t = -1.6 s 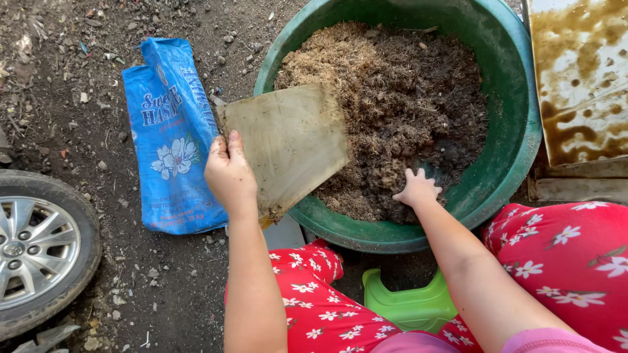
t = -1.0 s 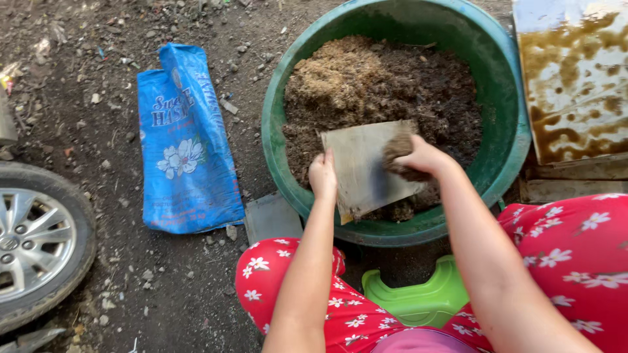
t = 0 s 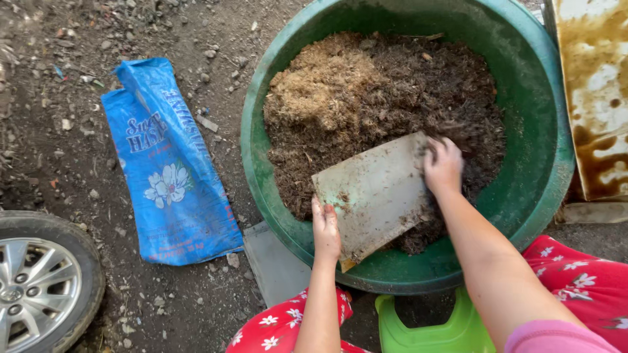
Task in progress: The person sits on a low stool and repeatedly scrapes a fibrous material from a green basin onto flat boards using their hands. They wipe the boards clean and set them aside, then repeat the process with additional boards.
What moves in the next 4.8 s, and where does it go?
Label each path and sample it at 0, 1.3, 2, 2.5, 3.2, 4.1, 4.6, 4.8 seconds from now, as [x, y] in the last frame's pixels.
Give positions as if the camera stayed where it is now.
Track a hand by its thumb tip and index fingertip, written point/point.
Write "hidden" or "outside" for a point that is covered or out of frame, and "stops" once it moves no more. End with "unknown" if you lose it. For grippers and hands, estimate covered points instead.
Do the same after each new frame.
translucent plastic board: [373, 196] [386, 177] [397, 171] [392, 163] [392, 157] [395, 151] [388, 160] [381, 167]
handful of brown fibrous material: [434, 147] [377, 129] [356, 121] [388, 175] [368, 209] [383, 188] [387, 165] [418, 162]
left hand: [329, 208]/[317, 197] [331, 168]/[333, 145] [336, 163]/[345, 137] [339, 151]/[340, 135] [336, 140]/[335, 125] [337, 140]/[338, 130] [332, 148]/[334, 143] [333, 153]/[331, 152]
right hand: [428, 148]/[435, 136] [372, 136]/[377, 124] [347, 127]/[349, 114] [381, 185]/[385, 174] [376, 223]/[371, 215] [380, 192]/[378, 179] [378, 171]/[381, 152] [408, 162]/[417, 147]

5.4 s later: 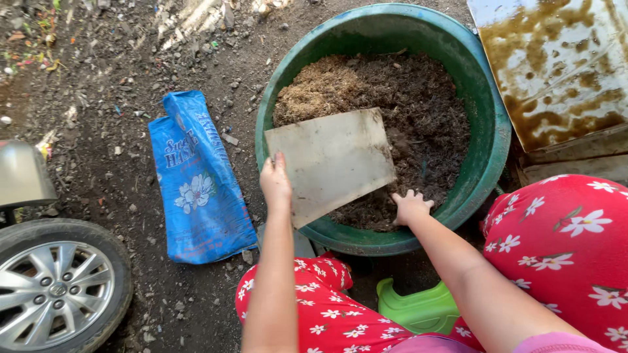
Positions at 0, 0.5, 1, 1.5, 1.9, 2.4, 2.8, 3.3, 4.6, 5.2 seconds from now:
translucent plastic board: [332, 165] [337, 180] [337, 188] [340, 186] [337, 178] [345, 127] [322, 152] [335, 170] [362, 177] [350, 178]
handful of brown fibrous material: [405, 194] [351, 180] [389, 146] [325, 158] [390, 140] [407, 191] [412, 199] [399, 180] [357, 175] [382, 176]
left hand: [279, 152]/[282, 157] [290, 189]/[288, 191] [292, 195]/[282, 192] [296, 200]/[287, 193] [296, 178]/[288, 169] [315, 140]/[324, 128] [279, 166]/[288, 156] [299, 173]/[295, 169] [315, 186]/[315, 184] [310, 181]/[309, 174]
right hand: [393, 226]/[396, 194] [339, 193]/[355, 161] [383, 148]/[386, 138] [324, 158]/[320, 148] [383, 141]/[387, 133] [396, 227]/[394, 198] [412, 218]/[404, 199] [397, 191]/[396, 169] [354, 177]/[367, 159] [386, 176]/[396, 156]

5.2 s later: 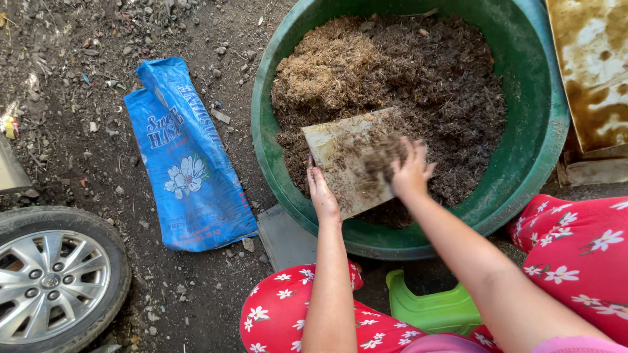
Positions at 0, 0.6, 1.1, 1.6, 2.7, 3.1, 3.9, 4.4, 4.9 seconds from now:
translucent plastic board: [357, 162] [371, 161] [374, 153] [372, 150] [366, 159] [365, 158] [371, 171] [371, 159] [373, 152]
handful of brown fibrous material: [391, 157] [429, 156] [461, 155] [436, 155] [360, 104] [358, 104] [412, 107] [427, 144] [390, 165]
left hand: [313, 167]/[310, 156] [319, 168]/[319, 164] [329, 159]/[331, 152] [326, 155]/[319, 139] [334, 155]/[335, 139] [339, 160]/[337, 143] [326, 189]/[320, 173] [327, 172]/[323, 157] [326, 164]/[323, 147]
right hand: [395, 157]/[407, 135] [440, 127]/[475, 83] [442, 161]/[467, 135] [407, 153]/[422, 127] [353, 111]/[355, 100] [355, 108]/[357, 98] [404, 106]/[411, 101] [424, 142]/[431, 136] [389, 166]/[391, 162]

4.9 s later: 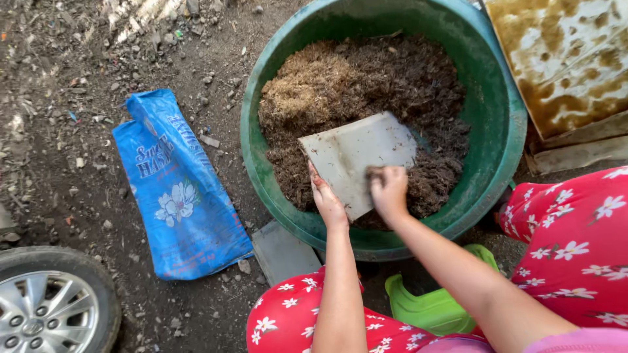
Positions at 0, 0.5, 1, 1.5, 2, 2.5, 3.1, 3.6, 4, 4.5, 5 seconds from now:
translucent plastic board: [358, 164] [355, 167] [345, 190] [349, 195] [350, 195] [350, 184] [353, 179] [314, 172] [330, 181] [330, 193] [338, 183]
handful of brown fibrous material: [376, 176] [337, 176] [324, 191] [315, 173] [351, 142] [368, 164] [357, 193] [394, 172] [420, 157] [339, 150] [384, 169]
left hand: [315, 178]/[311, 163] [315, 185]/[309, 180] [294, 217]/[288, 213] [296, 226]/[292, 226] [297, 223]/[299, 223] [297, 212]/[303, 209] [305, 203]/[305, 201] [263, 201]/[256, 198] [279, 206]/[274, 206] [287, 221]/[285, 221] [295, 208]/[291, 206]
right hand: [374, 176]/[376, 172] [337, 180]/[338, 174] [329, 191]/[325, 184] [319, 177]/[319, 172] [352, 142]/[351, 137] [367, 164]/[368, 159] [351, 195]/[351, 185] [403, 152]/[418, 128] [398, 169]/[413, 151] [337, 161]/[332, 144] [379, 167]/[387, 148]

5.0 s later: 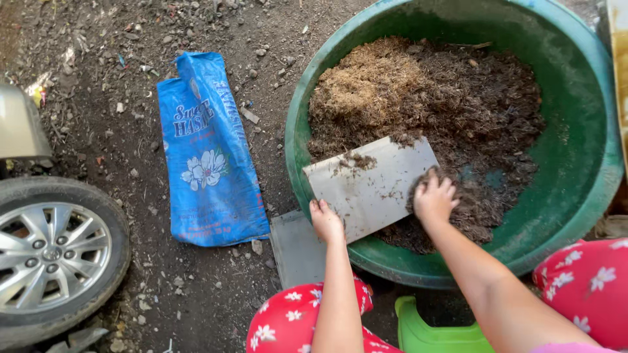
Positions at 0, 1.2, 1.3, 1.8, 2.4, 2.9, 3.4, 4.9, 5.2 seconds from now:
translucent plastic board: [371, 186] [383, 170] [386, 170] [379, 114] [247, 201] [280, 284] [297, 237] stops
brown-stained plastic board: [620, 69] [620, 69] [620, 69] [620, 69] [620, 69] [620, 69] [620, 69] outside outside
handful of brown fibrous material: [424, 184] [421, 155] [430, 168] [467, 76] hidden hidden hidden hidden hidden
left hand: [321, 201]/[317, 198] [352, 170]/[338, 162] [354, 167]/[338, 161] [350, 139]/[339, 124] [209, 223]/[201, 216] [286, 305]/[291, 300] [296, 283]/[287, 298] [605, 169]/[583, 165] [568, 158]/[565, 161]
right hand: [419, 181]/[433, 163] [410, 151]/[417, 145] [421, 170]/[432, 164] [456, 95]/[454, 73] [455, 111]/[450, 83] [480, 90]/[481, 61] [542, 52]/[532, 28] outside outside

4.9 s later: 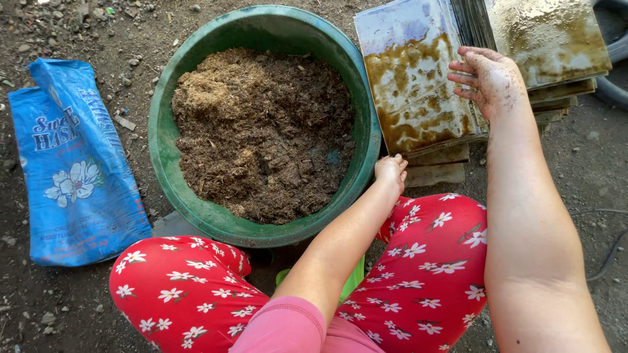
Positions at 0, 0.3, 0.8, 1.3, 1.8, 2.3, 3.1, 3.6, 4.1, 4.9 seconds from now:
brown-stained plastic board: [412, 76] [410, 76] [377, 73] [304, 80] [201, 146] [202, 154] [213, 163] [242, 160] [238, 159] [224, 148]
handful of brown fibrous material: hidden hidden hidden hidden hidden hidden [300, 197] [267, 155] [287, 145] [273, 129]
left hand: [402, 147]/[393, 146] [382, 142]/[383, 144] [328, 125]/[331, 127] [226, 89]/[238, 87] [141, 124]/[139, 123] [170, 133]/[167, 131] [162, 139]/[167, 136] [200, 136]/[200, 138] [201, 146]/[188, 150] [197, 135]/[187, 133]
right hand: [470, 53]/[460, 50] [469, 56]/[459, 53] [463, 55]/[455, 53] [440, 62]/[438, 59] [323, 183]/[317, 179] [294, 223]/[284, 199] [305, 216]/[299, 203] [250, 156]/[258, 141] [284, 145]/[293, 133] [270, 126]/[274, 111]

